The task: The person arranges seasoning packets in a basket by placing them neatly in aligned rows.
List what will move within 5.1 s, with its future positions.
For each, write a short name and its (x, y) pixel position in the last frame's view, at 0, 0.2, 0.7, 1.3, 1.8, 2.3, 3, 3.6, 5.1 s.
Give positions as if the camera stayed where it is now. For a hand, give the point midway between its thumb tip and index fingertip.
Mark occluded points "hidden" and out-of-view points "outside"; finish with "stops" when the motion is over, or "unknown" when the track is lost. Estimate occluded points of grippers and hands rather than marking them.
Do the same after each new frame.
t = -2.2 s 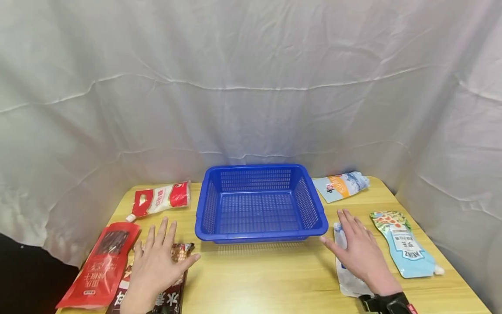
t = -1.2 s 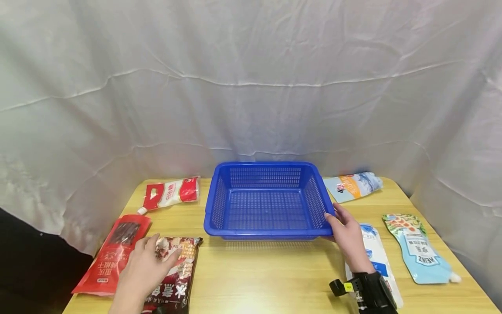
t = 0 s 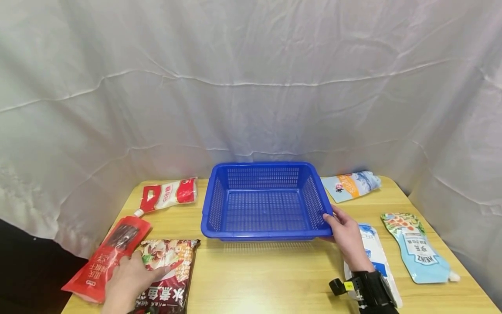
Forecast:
dark red fish seasoning packet: (165, 277) (165, 278) (165, 274) (167, 272) (167, 273) (165, 270) (165, 254) (181, 232) (236, 219)
left hand: (155, 264) (156, 264) (157, 260) (153, 250) (152, 246) (145, 241) (136, 224) (152, 206) (212, 191)
right hand: (329, 208) (329, 209) (329, 209) (328, 209) (328, 209) (328, 209) (328, 209) (329, 209) (304, 189)

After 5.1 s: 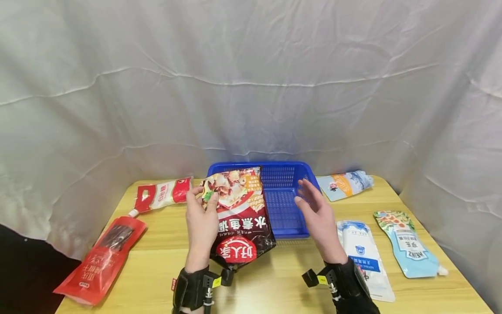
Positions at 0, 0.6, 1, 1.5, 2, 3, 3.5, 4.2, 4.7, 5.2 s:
dark red fish seasoning packet: (236, 217) (250, 221) (255, 223) (259, 223) (261, 225) (265, 240) (263, 242) (257, 225) (254, 213) (256, 210)
left hand: (211, 190) (224, 191) (233, 193) (236, 194) (225, 193) (253, 208) (249, 207) (230, 198) (221, 191) (226, 192)
right hand: (301, 188) (274, 200) (271, 205) (275, 203) (277, 202) (268, 219) (267, 220) (282, 201) (284, 202) (279, 203)

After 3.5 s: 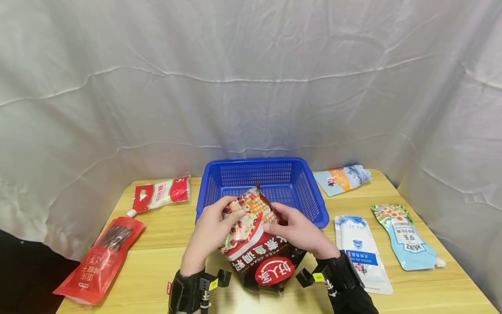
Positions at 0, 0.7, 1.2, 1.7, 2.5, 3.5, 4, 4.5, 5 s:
dark red fish seasoning packet: (260, 239) (253, 222) (250, 211) (252, 208) (260, 209) (258, 224) (251, 212) (246, 198) (246, 194)
left hand: (245, 205) (226, 196) (217, 189) (222, 190) (229, 199) (233, 199) (220, 192) (210, 188) (210, 186)
right hand: (263, 217) (278, 198) (279, 198) (275, 200) (284, 197) (280, 206) (290, 190) (287, 188) (275, 197)

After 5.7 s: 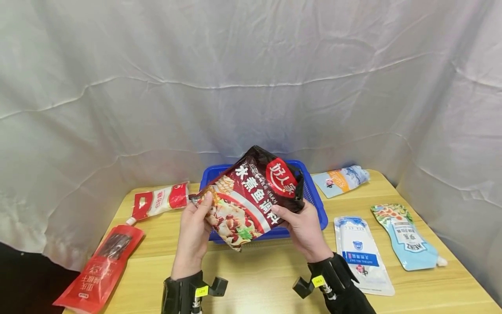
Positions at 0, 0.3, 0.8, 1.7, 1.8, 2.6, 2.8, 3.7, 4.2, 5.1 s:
dark red fish seasoning packet: (251, 198) (258, 197) (263, 204) (260, 219) (260, 219) (249, 207) (245, 204) (257, 181) (282, 165) (299, 171)
left hand: (214, 192) (212, 190) (218, 194) (239, 201) (239, 201) (223, 191) (218, 189) (206, 189) (197, 199) (199, 208)
right hand: (278, 198) (284, 195) (286, 198) (280, 208) (279, 208) (272, 197) (263, 203) (277, 176) (301, 167) (312, 173)

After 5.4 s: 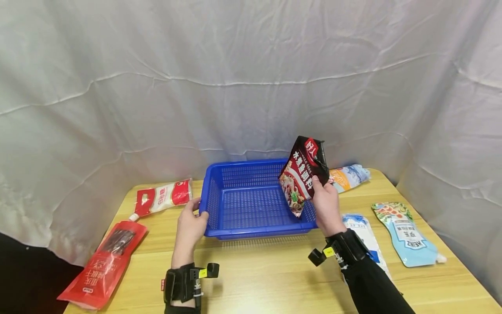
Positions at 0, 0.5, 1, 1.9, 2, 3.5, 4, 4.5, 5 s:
dark red fish seasoning packet: (303, 175) (302, 180) (302, 183) (309, 184) stops
left hand: (203, 205) (204, 205) (204, 204) (203, 204) (203, 204) (157, 206) unknown
right hand: (314, 175) (312, 179) (313, 180) (330, 179) (331, 180) (276, 230) stops

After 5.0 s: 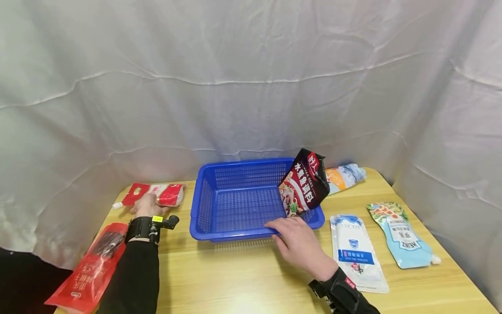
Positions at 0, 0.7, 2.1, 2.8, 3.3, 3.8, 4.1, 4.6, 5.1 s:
red and white sugar pouch: hidden (149, 192) (181, 183) (203, 184) (227, 189) (233, 191) (234, 190) (243, 179) (240, 180)
right hand: (270, 230) (271, 230) (267, 233) (267, 191) (270, 186) (270, 192) (272, 192) (273, 189) (266, 196)

